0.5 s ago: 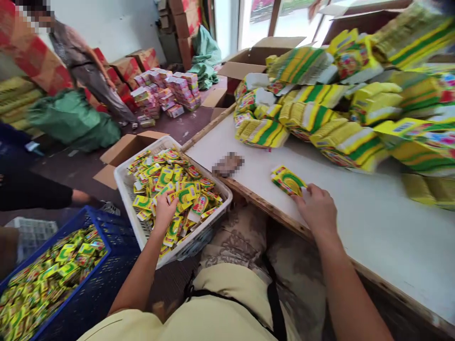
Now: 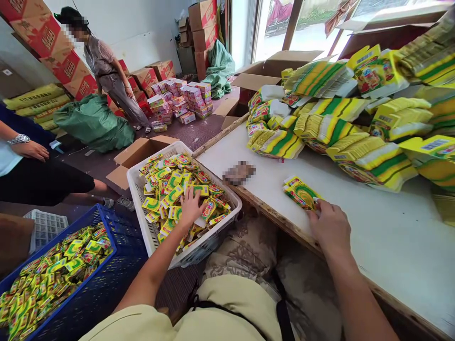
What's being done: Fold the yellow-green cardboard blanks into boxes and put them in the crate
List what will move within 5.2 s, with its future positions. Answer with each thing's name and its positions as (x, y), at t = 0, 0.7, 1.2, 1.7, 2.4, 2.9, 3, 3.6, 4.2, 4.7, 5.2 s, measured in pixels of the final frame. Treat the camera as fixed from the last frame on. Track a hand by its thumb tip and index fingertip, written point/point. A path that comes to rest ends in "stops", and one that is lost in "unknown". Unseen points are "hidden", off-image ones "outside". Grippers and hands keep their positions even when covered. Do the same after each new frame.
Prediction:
yellow-green cardboard box: (302, 193) (304, 194) (305, 195) (319, 195) (306, 217) (300, 225) (295, 225) (311, 231) (319, 237) (324, 242) (333, 242)
left hand: (206, 202)/(200, 189) (203, 206)/(192, 192) (211, 194)/(210, 186) (240, 218)/(244, 215) (301, 224)/(302, 210) (289, 221)/(297, 226) (284, 219)/(291, 226) (279, 227)/(299, 220) (298, 228)/(308, 226) (303, 230)/(311, 236) (303, 228)/(300, 229)
right hand: (310, 208)/(316, 201) (309, 210)/(314, 200) (310, 209)/(314, 202) (320, 202)/(331, 202) (296, 231)/(300, 235) (285, 249)/(291, 251) (283, 251)/(287, 250) (292, 250)/(298, 243) (302, 256)/(304, 251) (308, 259)/(310, 254) (321, 261)/(317, 263)

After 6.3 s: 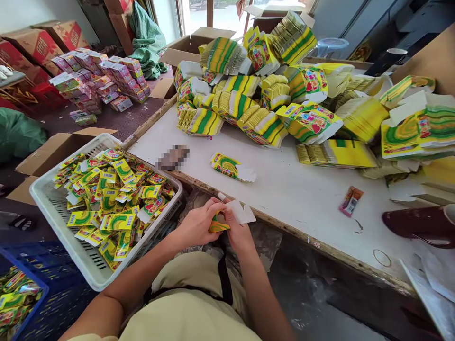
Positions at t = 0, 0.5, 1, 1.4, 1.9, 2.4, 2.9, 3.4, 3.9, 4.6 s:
yellow-green cardboard box: (220, 221) (216, 211) (213, 209) (214, 206) (131, 192) hidden hidden hidden hidden hidden
yellow-green cardboard box: (227, 166) (227, 166) (227, 166) (227, 166) (227, 166) (225, 166) (196, 192) (212, 200) (210, 211) (214, 212)
left hand: (217, 231)/(225, 209) (209, 220)/(211, 200) (212, 218)/(214, 201) (211, 216)/(213, 199) (146, 200)/(133, 181) (198, 219)/(200, 204) (193, 180)/(205, 180) (205, 192)/(207, 192) (215, 223)/(220, 199) (214, 223)/(219, 202)
right hand: (228, 207)/(219, 196) (224, 216)/(221, 199) (218, 219)/(212, 212) (214, 214)/(216, 199) (233, 176)/(236, 167) (235, 178)/(236, 167) (202, 215)/(210, 198) (219, 206)/(222, 210) (221, 219)/(210, 216) (208, 219)/(211, 195)

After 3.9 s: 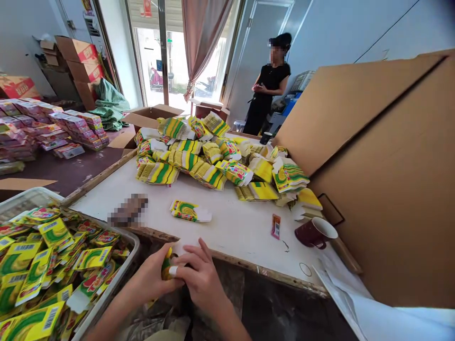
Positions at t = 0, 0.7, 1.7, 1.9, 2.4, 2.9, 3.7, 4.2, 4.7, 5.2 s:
yellow-green cardboard box: (169, 264) (174, 265) (168, 262) (166, 259) (79, 260) hidden hidden hidden hidden hidden
yellow-green cardboard box: (186, 210) (186, 210) (186, 210) (186, 210) (186, 210) (187, 210) (167, 243) (172, 244) (167, 255) (171, 256)
left hand: (177, 279)/(181, 248) (176, 280)/(180, 252) (172, 277)/(173, 252) (166, 274)/(167, 250) (107, 274)/(100, 258) (117, 266)/(115, 252) (153, 244)/(166, 231) (165, 245)/(169, 236) (163, 244)/(164, 244) (180, 282)/(174, 236)
right hand: (182, 272)/(170, 270) (169, 276)/(171, 246) (176, 273)/(173, 262) (174, 264)/(179, 238) (194, 221)/(193, 214) (195, 221)/(196, 210) (172, 259)/(176, 250) (179, 249)/(180, 249) (175, 257)/(176, 262) (186, 260)/(176, 266)

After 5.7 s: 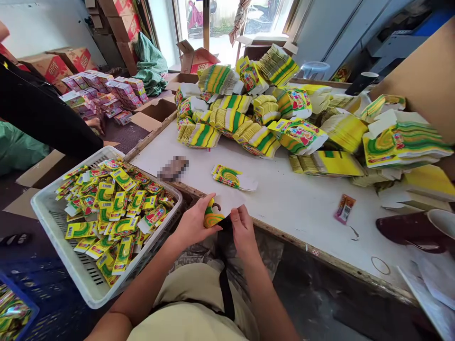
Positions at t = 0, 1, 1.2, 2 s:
yellow-green cardboard box: (214, 214) (216, 211) (210, 209) (203, 207)
left hand: (220, 227)/(214, 195) (210, 222)/(208, 203) (208, 220)/(207, 203) (202, 219)/(200, 200)
right hand: (231, 209)/(227, 203) (222, 215)/(218, 198) (219, 216)/(213, 205) (217, 211)/(221, 194)

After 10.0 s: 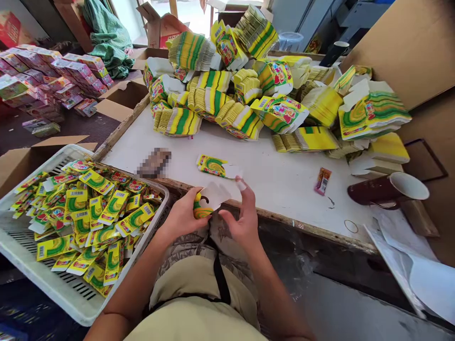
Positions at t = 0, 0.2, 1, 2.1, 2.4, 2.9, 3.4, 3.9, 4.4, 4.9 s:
yellow-green cardboard box: (205, 202) (211, 212) (205, 204) (112, 206) (94, 220) (95, 229) stops
yellow-green cardboard box: (213, 166) (213, 166) (213, 166) (213, 166) (209, 166) (207, 166) (166, 194) (191, 194) (201, 205) (196, 214)
left hand: (208, 217)/(206, 190) (209, 223)/(212, 195) (201, 214)/(200, 197) (134, 217)/(122, 201) (133, 207)/(126, 198) (134, 208)/(133, 199) (156, 187)/(178, 188) (180, 193)/(183, 188) (208, 220)/(201, 191) (201, 220)/(200, 195)
right hand: (218, 209)/(224, 188) (213, 203)/(210, 188) (212, 210)/(205, 200) (221, 176)/(220, 165) (222, 177)/(220, 167) (213, 179)/(224, 167) (179, 223)/(186, 204) (211, 201)/(210, 202) (214, 204)/(220, 182) (200, 215)/(194, 194)

